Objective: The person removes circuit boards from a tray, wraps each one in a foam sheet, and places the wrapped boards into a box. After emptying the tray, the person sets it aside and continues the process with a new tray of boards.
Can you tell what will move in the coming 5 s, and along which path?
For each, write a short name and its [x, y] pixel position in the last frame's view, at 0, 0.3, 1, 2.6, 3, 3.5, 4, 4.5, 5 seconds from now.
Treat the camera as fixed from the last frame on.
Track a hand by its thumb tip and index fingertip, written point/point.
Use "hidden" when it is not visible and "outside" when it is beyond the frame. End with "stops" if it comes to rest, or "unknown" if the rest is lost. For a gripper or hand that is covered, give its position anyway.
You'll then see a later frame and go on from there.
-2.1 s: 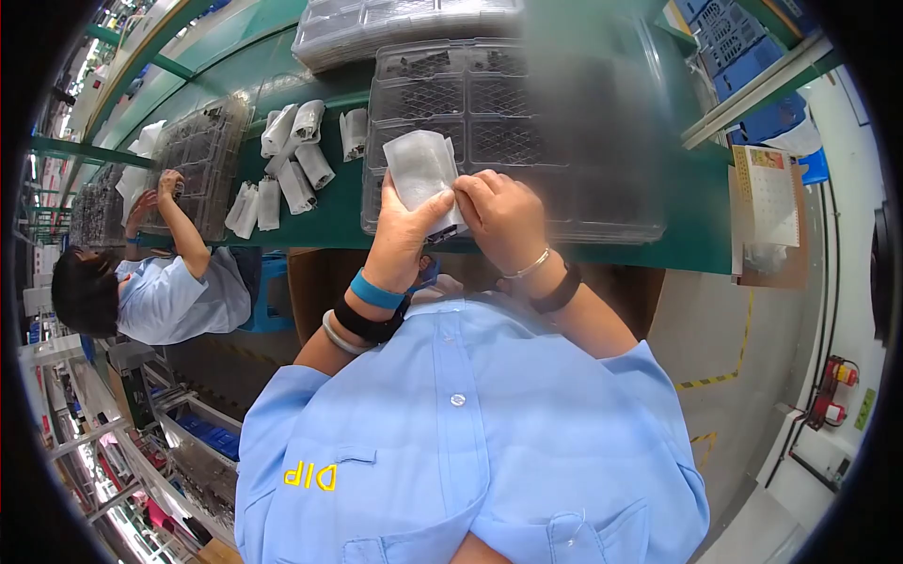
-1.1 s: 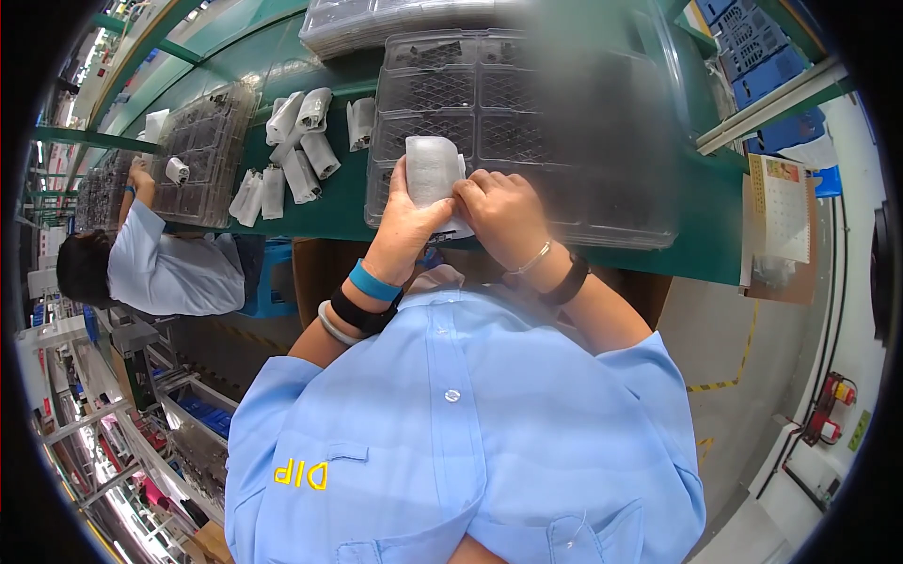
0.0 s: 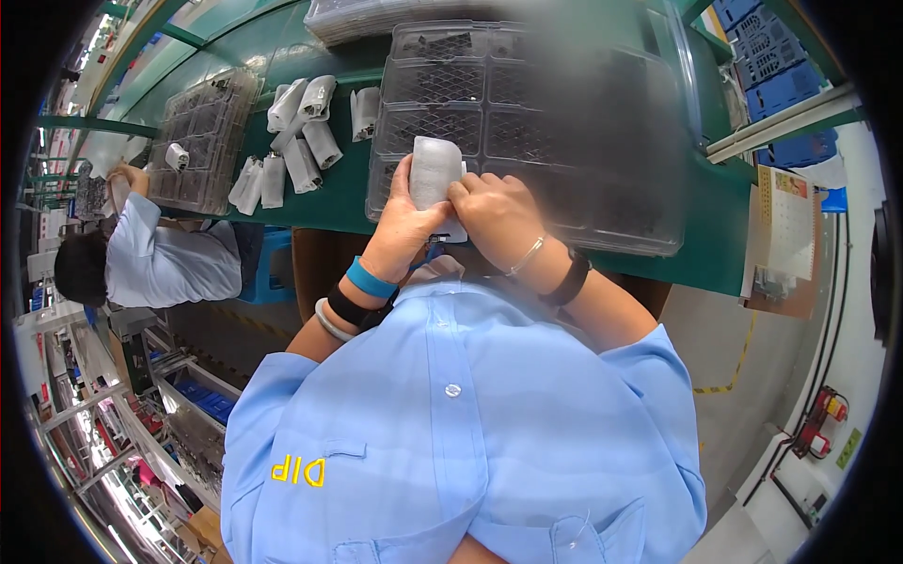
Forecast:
white foam wrapping sheet: [436, 175] [436, 176] [431, 183] [278, 205] [271, 173] [344, 193] [628, 369] [599, 314] [531, 295]
bunch of small black circuit boards: hidden hidden hidden hidden hidden [382, 163] [467, 225] [513, 261] [540, 283]
bunch of loose white foam sheets: hidden hidden hidden [343, 130] [312, 113] [424, 95] [651, 338] [593, 321] [575, 285]
left hand: [456, 204]/[421, 155] [445, 207]/[417, 155] [441, 214]/[415, 159] [267, 239]/[268, 196] [262, 189]/[282, 151] [329, 226]/[362, 153] [618, 375]/[637, 345] [597, 328]/[595, 302] [532, 308]/[527, 279]
right hand: [461, 208]/[462, 202] [465, 195]/[469, 189] [449, 201]/[461, 192] [346, 113]/[355, 133] [285, 159]/[297, 145] [364, 237]/[375, 177] [594, 368]/[611, 346] [594, 322]/[598, 316] [602, 292]/[604, 297]

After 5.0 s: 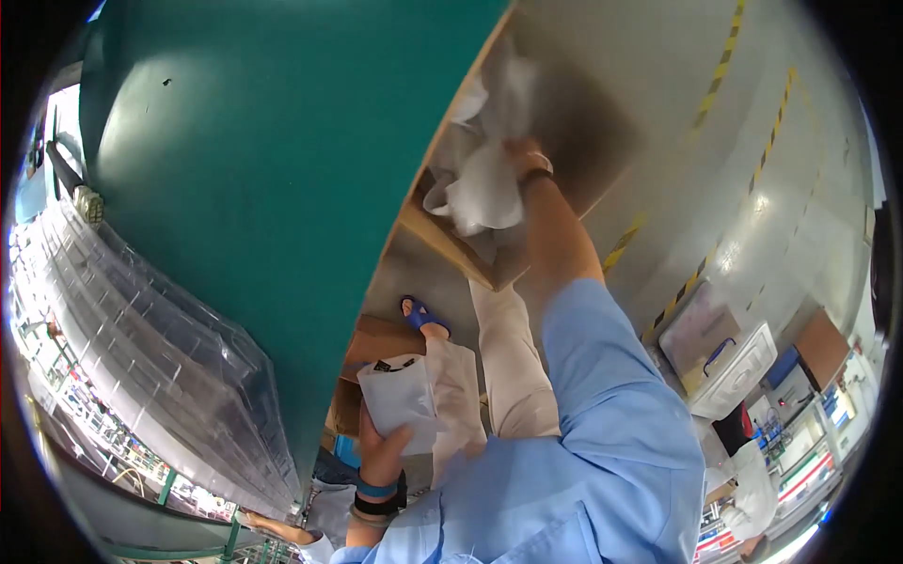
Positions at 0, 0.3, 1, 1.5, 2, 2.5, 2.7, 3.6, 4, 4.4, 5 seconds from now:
white foam wrapping sheet: [399, 403] [394, 398] [395, 479] [281, 547] [230, 538] [222, 531] [217, 535] [167, 542] [152, 563] hidden hidden
bunch of small black circuit boards: [394, 367] [387, 360] hidden hidden hidden hidden hidden [210, 495] [217, 492] [218, 486] [218, 497]
left hand: [409, 429]/[381, 384] [401, 427]/[376, 384] [403, 522]/[375, 442] outside/[259, 521] [246, 555]/[220, 523] [239, 556]/[213, 526] [232, 554]/[209, 522] [200, 503]/[190, 477] [203, 501]/[195, 476] [204, 500]/[198, 470] [207, 512]/[193, 482]
right hand: [511, 131]/[523, 126] [507, 151]/[518, 132] [501, 381]/[490, 334] [309, 555]/[284, 553] outside/[222, 546] [220, 535]/[222, 515] [206, 540]/[204, 526] unknown

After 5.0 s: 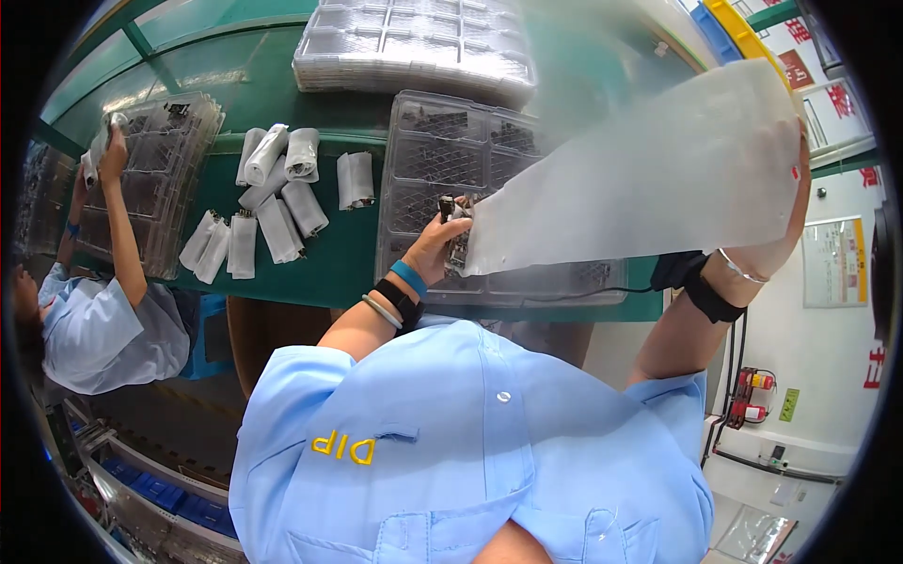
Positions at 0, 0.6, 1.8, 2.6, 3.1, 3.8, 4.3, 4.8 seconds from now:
white foam wrapping sheet: [642, 183] [667, 177] [610, 295] [578, 345] [574, 317] hidden hidden hidden
bunch of small black circuit boards: [459, 230] [446, 218] [454, 196] [445, 202] stops
left hand: [470, 220]/[474, 206] [453, 210]/[453, 196] [469, 235]/[485, 211] [465, 275]/[482, 259] [462, 278]/[474, 253] [472, 278]/[475, 251] [477, 293]/[497, 273] [431, 283]/[454, 266]
right hand: [802, 163]/[787, 120] [806, 216]/[817, 199] [686, 380]/[685, 370] [591, 351]/[588, 347] [577, 327]/[576, 324] [518, 351]/[516, 352] [589, 366]/[588, 362] [578, 236]/[570, 227]

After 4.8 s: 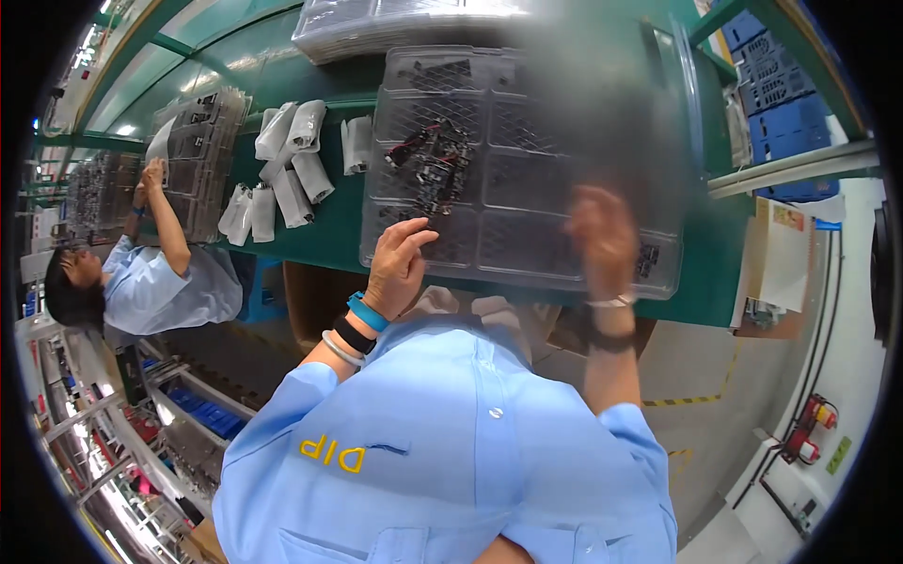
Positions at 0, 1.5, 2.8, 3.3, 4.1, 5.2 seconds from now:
small black circuit board: hidden hidden hidden [434, 162] [623, 194] hidden
left hand: [414, 252]/[436, 236] [394, 244]/[404, 230] [403, 236]/[408, 222] [426, 215]/[420, 194] [435, 241]/[443, 222] [373, 172]/[376, 171]
right hand: [592, 208]/[587, 194] [657, 161]/[669, 149] [571, 163]/[570, 150] [450, 190]/[442, 184] [637, 217]/[642, 201] [531, 94]/[538, 94]

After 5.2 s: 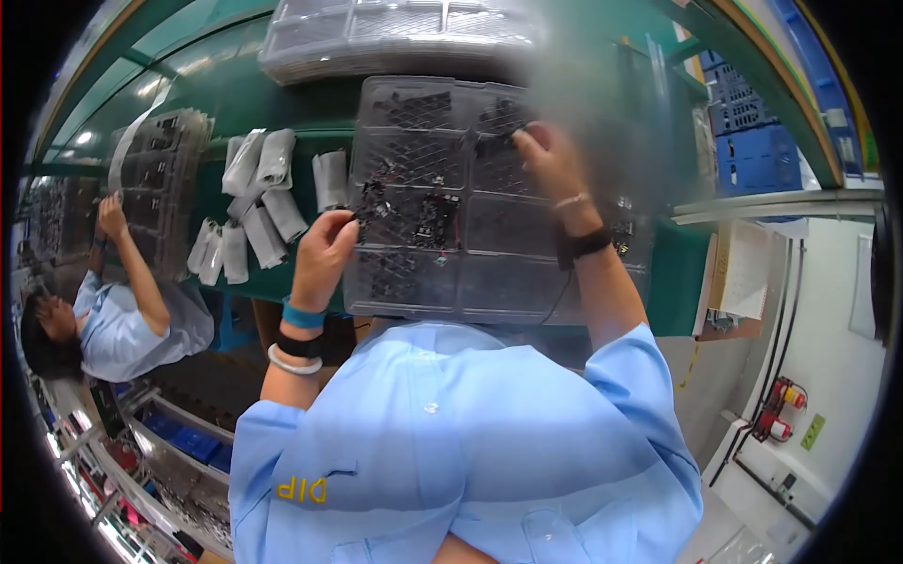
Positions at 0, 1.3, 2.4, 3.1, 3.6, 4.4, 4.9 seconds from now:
small black circuit board: [498, 142] [509, 104] stops
small black circuit board: hidden hidden [460, 277] [509, 120] stops
small black circuit board with red wire: hidden hidden hidden [404, 227] [417, 230] [517, 158] [514, 159]
left hand: [356, 222]/[357, 218] [405, 216]/[404, 191] [423, 223]/[429, 195] [401, 250]/[406, 231] [416, 247]/[420, 229] [408, 240]/[406, 223] [429, 211]/[418, 199]
right hand: [515, 135]/[520, 132] [473, 167]/[465, 167] [463, 248]/[453, 243] [531, 133]/[527, 117] [528, 135]/[524, 124] [541, 156]/[543, 146] [461, 218]/[473, 212]

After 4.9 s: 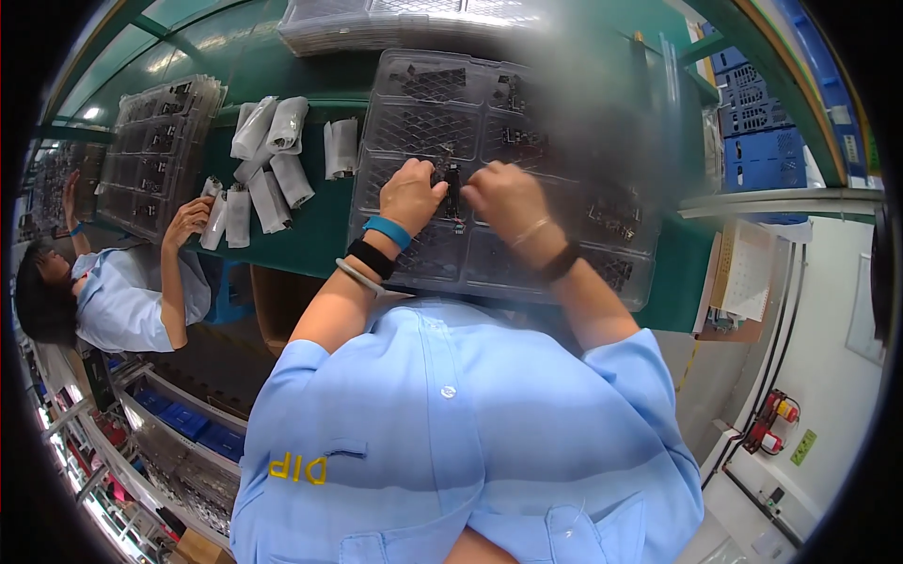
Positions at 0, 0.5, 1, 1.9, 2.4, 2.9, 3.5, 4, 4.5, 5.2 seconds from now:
foam-wrapped bundle of circuit boards: [340, 147] [340, 147] [340, 147] [340, 147] [340, 147] [340, 147] [339, 148] [379, 226] [414, 205] [427, 207]
small black circuit board: hidden [448, 174] [524, 155] stops
small black circuit board: [439, 172] [389, 178] [425, 215] [589, 281] [611, 267] [601, 265] [611, 270] stops
left hand: [439, 182]/[429, 170] [392, 193]/[393, 188] [421, 222]/[423, 211] [500, 263]/[504, 253] [455, 241]/[460, 231] [340, 149]/[321, 139] [328, 157]/[334, 131] [337, 225]/[348, 159] [410, 213]/[413, 168] [438, 215]/[433, 172]
right hand: [471, 189]/[484, 185] [451, 196]/[463, 187] [538, 154]/[532, 145] [601, 288]/[599, 282] [627, 267]/[633, 262] [609, 271]/[610, 265] [482, 264]/[491, 243] [408, 231]/[428, 176] [444, 235]/[459, 199] [450, 235]/[446, 218]

